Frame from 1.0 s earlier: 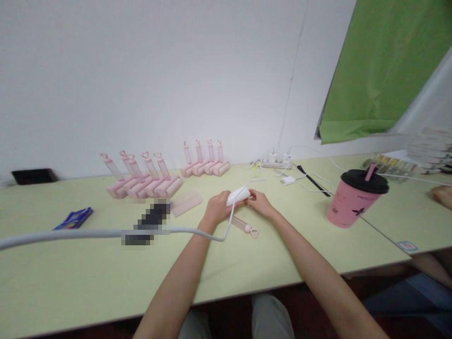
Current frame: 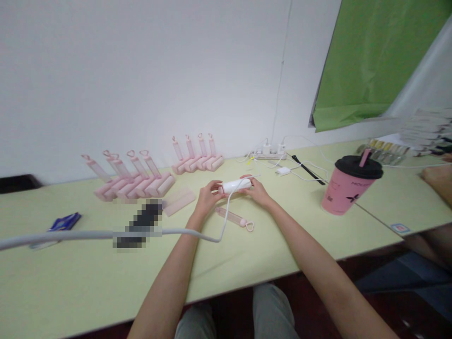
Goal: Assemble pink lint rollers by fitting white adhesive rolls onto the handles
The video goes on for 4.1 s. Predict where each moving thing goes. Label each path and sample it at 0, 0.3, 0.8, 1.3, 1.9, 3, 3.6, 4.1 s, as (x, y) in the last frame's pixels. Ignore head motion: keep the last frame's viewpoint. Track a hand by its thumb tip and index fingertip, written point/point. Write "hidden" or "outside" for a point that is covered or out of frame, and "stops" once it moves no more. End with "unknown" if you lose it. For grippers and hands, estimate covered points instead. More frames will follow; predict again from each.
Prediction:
left hand: (228, 195)/(223, 183) (227, 191)/(224, 184) (226, 191)/(224, 184) (226, 189)/(224, 187) (231, 193)/(231, 190) (229, 194)/(227, 185) (228, 194)/(227, 180) (232, 192)/(230, 184)
right hand: (241, 191)/(241, 179) (243, 190)/(242, 179) (243, 189)/(243, 179) (244, 190)/(243, 180) (245, 190)/(246, 181) (242, 189)/(243, 183) (243, 189)/(244, 182) (245, 179)/(247, 170)

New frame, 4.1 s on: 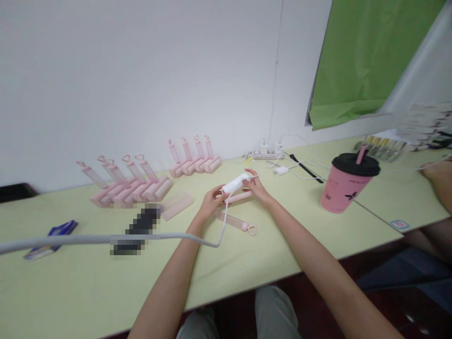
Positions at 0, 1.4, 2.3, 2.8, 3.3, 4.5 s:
white adhesive roll: (236, 184) (234, 194) (237, 193) (238, 192) (262, 215) (232, 190)
pink roller holder frame: (240, 197) (238, 207) (241, 207) (242, 205) (267, 227) (238, 188)
left hand: (230, 194)/(228, 186) (242, 203)/(234, 186) (244, 203)/(235, 188) (245, 202)/(236, 187) (266, 220)/(260, 200) (236, 201)/(241, 183)
right hand: (242, 180)/(244, 171) (241, 186)/(235, 186) (242, 184)/(237, 185) (244, 183)/(238, 184) (271, 172)/(266, 173) (240, 182)/(232, 183)

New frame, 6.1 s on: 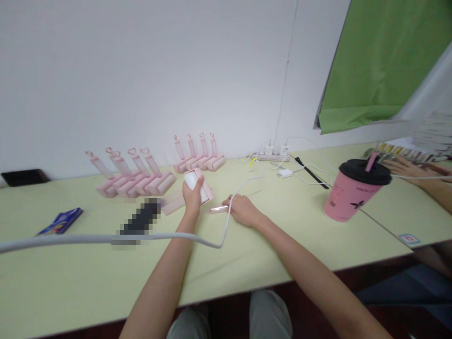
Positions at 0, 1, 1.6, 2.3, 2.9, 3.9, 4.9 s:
white adhesive roll: hidden (209, 189) (212, 190) (221, 192) (221, 193) (223, 189) (218, 195)
pink roller holder frame: hidden (216, 193) (220, 194) (228, 201) (228, 202) (228, 201) (225, 200)
pink handle with heart loop: (221, 208) (232, 193) (234, 193) (241, 201) (242, 203) (243, 202) (241, 197)
right hand: (228, 209)/(224, 206) (234, 196)/(234, 190) (235, 198)/(236, 190) (238, 205)/(242, 201) (235, 208)/(241, 203) (237, 204)/(242, 200) (233, 199)/(234, 193)

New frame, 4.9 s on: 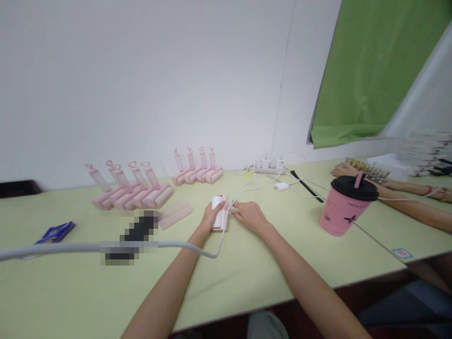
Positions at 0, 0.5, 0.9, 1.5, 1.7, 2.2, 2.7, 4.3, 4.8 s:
translucent pink roller cover: (175, 216) (175, 216) (175, 216) (175, 216) (175, 216) (175, 216) (175, 216) (210, 211) (221, 211)
left hand: (225, 202)/(223, 201) (222, 201)/(221, 201) (222, 201)/(221, 199) (222, 200)/(221, 202) (222, 200)/(221, 202) (229, 205)/(222, 204) (218, 196)/(222, 197) (213, 195)/(215, 198) (229, 208)/(218, 193)
right hand: (233, 213)/(234, 207) (231, 216)/(235, 213) (231, 216)/(235, 213) (232, 213)/(234, 207) (231, 214)/(236, 212) (236, 219)/(240, 215) (232, 216)/(238, 213) (230, 218)/(235, 214) (234, 217)/(239, 213)

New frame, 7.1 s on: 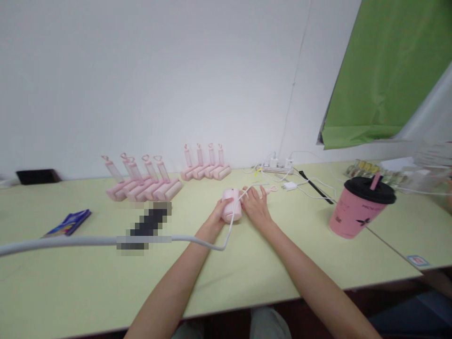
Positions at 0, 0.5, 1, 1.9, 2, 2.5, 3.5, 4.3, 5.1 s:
pink roller holder frame: (237, 204) (208, 194) (235, 213) (235, 207) (233, 204) (226, 202) (229, 198) (187, 189) (185, 188)
pink handle with heart loop: (259, 192) (223, 180) (247, 190) (251, 188) (246, 183) (228, 181) (244, 201) (184, 170) (177, 169)
translucent pink roller cover: (228, 204) (200, 197) (224, 207) (227, 212) (225, 210) (224, 212) (223, 202) (180, 189) (179, 188)
left hand: (233, 198)/(233, 196) (201, 190)/(206, 187) (223, 195)/(229, 199) (218, 194)/(222, 195) (213, 191)/(218, 194) (226, 201)/(224, 193) (224, 211)/(228, 198) (188, 190)/(176, 187) (180, 184)/(173, 187)
right hand: (243, 201)/(239, 194) (237, 209)/(236, 194) (241, 199)/(241, 198) (242, 192)/(244, 190) (237, 189)/(238, 186) (223, 197)/(224, 191) unknown

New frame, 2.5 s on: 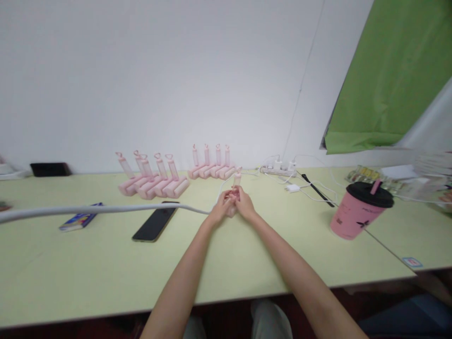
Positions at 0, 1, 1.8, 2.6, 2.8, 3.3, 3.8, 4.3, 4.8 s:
pink roller holder frame: (233, 200) (236, 196) (195, 186) (193, 185) (194, 186) (190, 187) stops
pink handle with heart loop: (237, 180) (251, 199) (194, 169) (187, 167) stops
translucent pink roller cover: (231, 209) (230, 200) (189, 186) (187, 185) (187, 185) (182, 187) stops
pink lint roller with heart handle: (227, 169) (227, 169) (227, 169) (227, 169) (227, 169) (227, 169) (225, 168) (237, 187) (229, 198)
translucent pink roller cover: (224, 172) (224, 172) (224, 172) (224, 172) (224, 172) (224, 172) (222, 170) (230, 187) (219, 198)
left hand: (235, 199)/(233, 191) (232, 208)/(236, 196) (197, 187)/(187, 184) (190, 182)/(183, 184) (190, 182)/(183, 184) (213, 175)/(211, 169) (225, 174)/(226, 167) (228, 200)/(235, 196) (223, 193)/(223, 194)

